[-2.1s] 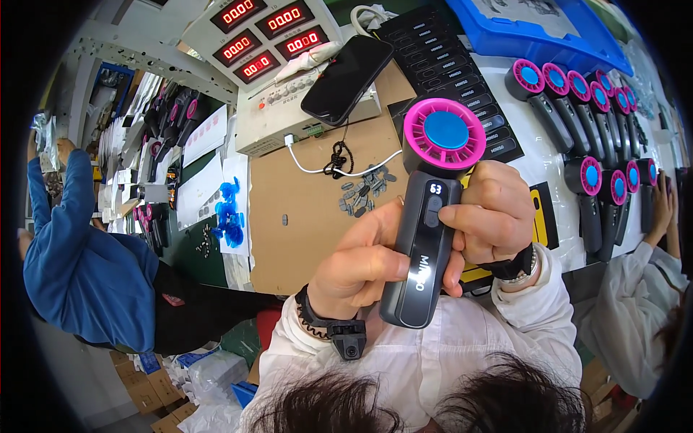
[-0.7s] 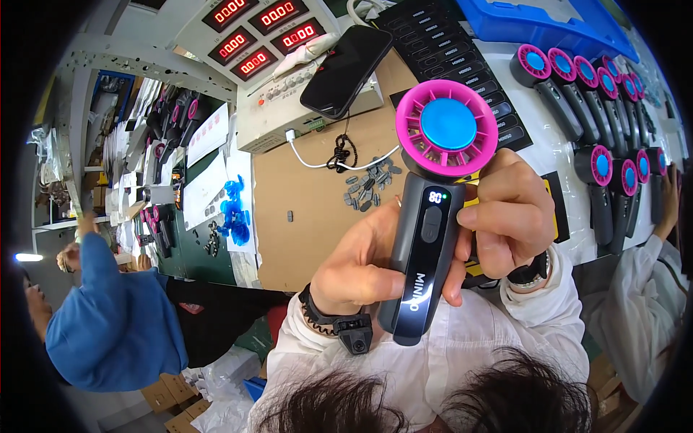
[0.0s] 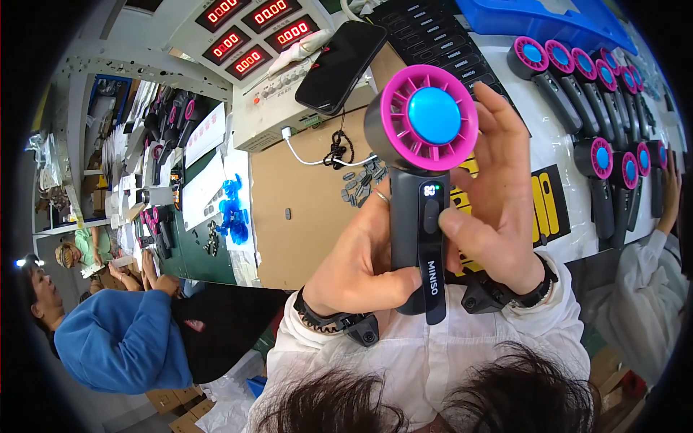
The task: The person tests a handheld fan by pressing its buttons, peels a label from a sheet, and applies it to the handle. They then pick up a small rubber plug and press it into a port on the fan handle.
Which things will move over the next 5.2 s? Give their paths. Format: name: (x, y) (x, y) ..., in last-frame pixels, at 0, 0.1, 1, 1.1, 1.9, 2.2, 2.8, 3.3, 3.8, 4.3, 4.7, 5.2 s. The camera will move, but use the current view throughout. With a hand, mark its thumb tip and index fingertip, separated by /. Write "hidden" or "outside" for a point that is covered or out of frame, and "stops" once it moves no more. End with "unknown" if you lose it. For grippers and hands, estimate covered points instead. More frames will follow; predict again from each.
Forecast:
gray handheld fan with pink and blue head: (420, 184) (417, 182) (413, 185) (412, 184) (404, 181) (397, 181) (379, 160) (386, 151) (389, 145) (382, 140) (384, 133) (373, 133)
black MINISO label strip: (432, 254) (432, 251) (437, 244) (436, 242) (411, 246) (399, 245) (398, 212) (411, 188) (436, 172) (481, 155) (481, 162) (492, 160)
small gray oval plug with white insert: (431, 216) (428, 214) hidden hidden (408, 206) (398, 203) (388, 176) (398, 162) hidden hidden hidden hidden
left hand: (414, 280)/(438, 178) (417, 276)/(429, 165) (425, 267)/(409, 159) (424, 266)/(408, 160) (393, 275)/(424, 168) (376, 274)/(429, 164) (381, 242)/(407, 146) (408, 203)/(403, 150) (414, 175)/(402, 143) (397, 179)/(407, 126) (398, 175)/(413, 122) (397, 174)/(403, 122)
right hand: (454, 203)/(490, 88) (451, 209)/(480, 82) (442, 213)/(443, 93) (438, 217)/(441, 94) (455, 241)/(443, 108) (454, 237)/(444, 113) (458, 224)/(446, 167) (433, 210)/(430, 221) (458, 178)/(446, 192) (501, 173)/(503, 188) (498, 186)/(500, 196) (508, 183)/(510, 194)

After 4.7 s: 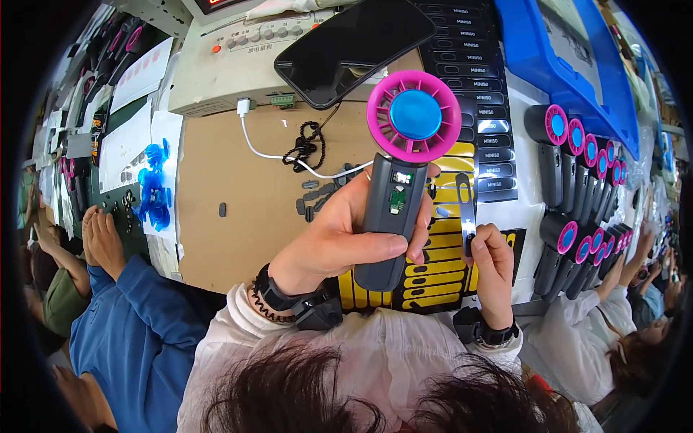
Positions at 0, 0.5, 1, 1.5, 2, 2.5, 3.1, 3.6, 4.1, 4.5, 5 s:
gray handheld fan with pink and blue head: (398, 173) (381, 165) (374, 163) (375, 164) (384, 171) (388, 174) (391, 175) stops
black MINISO label strip: (467, 213) (476, 213) (456, 211) (452, 211) (458, 216) hidden hidden hidden (456, 191) stops
small gray oval plug with white insert: hidden hidden hidden hidden hidden (433, 194) (439, 200) (452, 204) (443, 227) (434, 225) (429, 222)
left hand: (409, 246)/(433, 167) (403, 238)/(419, 160) (395, 217)/(396, 150) (395, 218)/(400, 153) (400, 223)/(404, 161) (401, 226)/(406, 169) (400, 237)/(416, 168) (398, 236)/(417, 167) (407, 238)/(412, 178) (415, 239)/(411, 176) (419, 235)/(408, 171)
right hand: (473, 241)/(470, 249) (482, 238)/(479, 249) (464, 229)/(467, 246) (464, 217)/(472, 237) (467, 216)/(476, 227) (436, 200)/(441, 190) (440, 199)/(444, 193) (458, 208)/(457, 192) (444, 235)/(446, 217) (435, 236)/(441, 219) (435, 229)/(438, 217)

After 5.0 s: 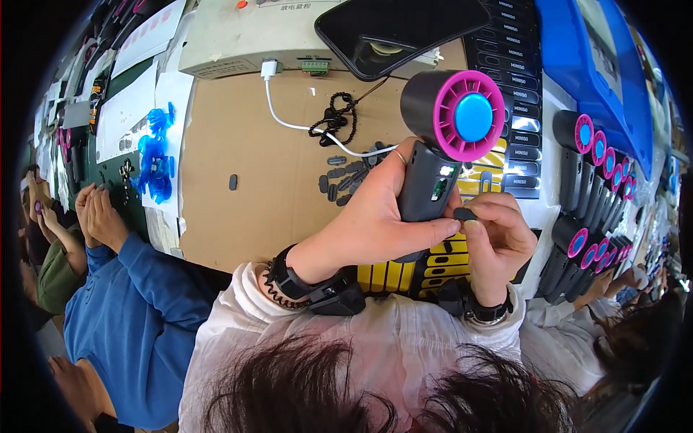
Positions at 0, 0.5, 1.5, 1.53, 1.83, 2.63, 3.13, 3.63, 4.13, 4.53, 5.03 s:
gray handheld fan with pink and blue head: (435, 165) (436, 164) (430, 164) (430, 164) (429, 167) (428, 166) (427, 163) (420, 158) (267, 119) (286, 113) (306, 113)
small gray oval plug with white insert: (465, 214) (461, 212) (453, 208) (453, 208) (452, 209) (451, 214) (451, 211) (494, 195) (396, 118) stops
left hand: (456, 228)/(450, 159) (457, 224)/(449, 157) (452, 223)/(453, 166) (452, 223)/(453, 166) (449, 221)/(450, 167) (443, 222)/(452, 167) (443, 220)/(451, 165) (437, 216)/(436, 158) (311, 148)/(308, 80) (325, 142)/(323, 83) (347, 144)/(341, 86)
right hand: (466, 221)/(473, 210) (466, 217)/(472, 207) (460, 220)/(465, 204) (460, 219)/(465, 204) (460, 216)/(462, 197) (462, 228)/(458, 208) (456, 230)/(458, 206) (492, 210)/(493, 197) (442, 135)/(439, 118) (412, 183)/(414, 166) (406, 178)/(413, 167)

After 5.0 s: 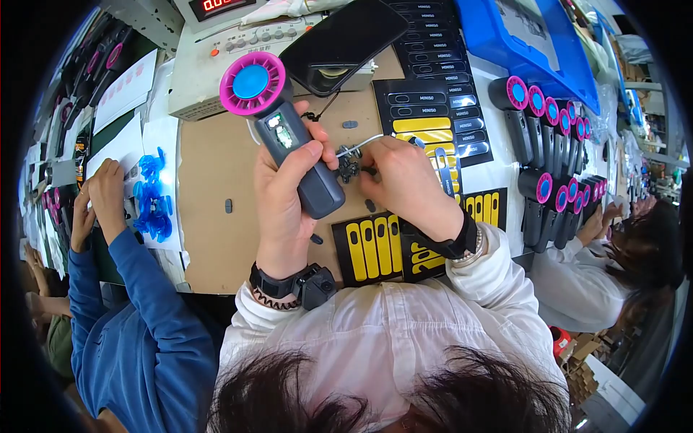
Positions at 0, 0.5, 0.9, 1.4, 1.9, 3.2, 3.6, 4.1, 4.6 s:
gray handheld fan with pink and blue head: (280, 130) (367, 148) (376, 146) (376, 144) (380, 145) (373, 147) (332, 140) (280, 138) (281, 137)
small gray oval plug: (368, 170) (421, 172) (419, 171) (416, 169) (422, 176) (424, 182) (400, 177) hidden hidden
left hand: (315, 144)/(302, 105) (403, 184)/(382, 143) (418, 183)/(391, 147) (418, 180)/(401, 133) (422, 185)/(403, 136) (414, 183)/(395, 139) (371, 165)/(353, 125) (301, 140)/(298, 114) (305, 140)/(301, 115)
right hand: (371, 172)/(374, 162) (428, 166)/(424, 162) (432, 167)/(425, 163) (449, 168)/(424, 160) (450, 174)/(423, 163) (440, 186)/(432, 175) (412, 185)/(408, 172) (399, 154)/(395, 137) (362, 131)/(354, 115)

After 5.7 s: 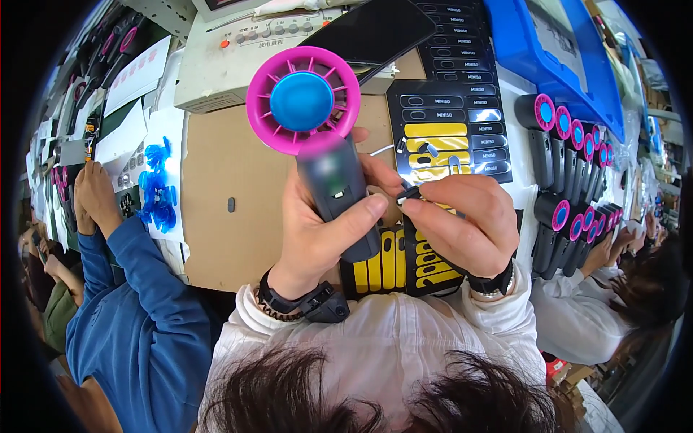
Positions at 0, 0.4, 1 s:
left hand: (383, 199)/(356, 125) (395, 213)/(367, 135) (393, 195)/(362, 128)
right hand: (421, 211)/(418, 205) (417, 212)/(418, 210) (405, 206)/(418, 216)

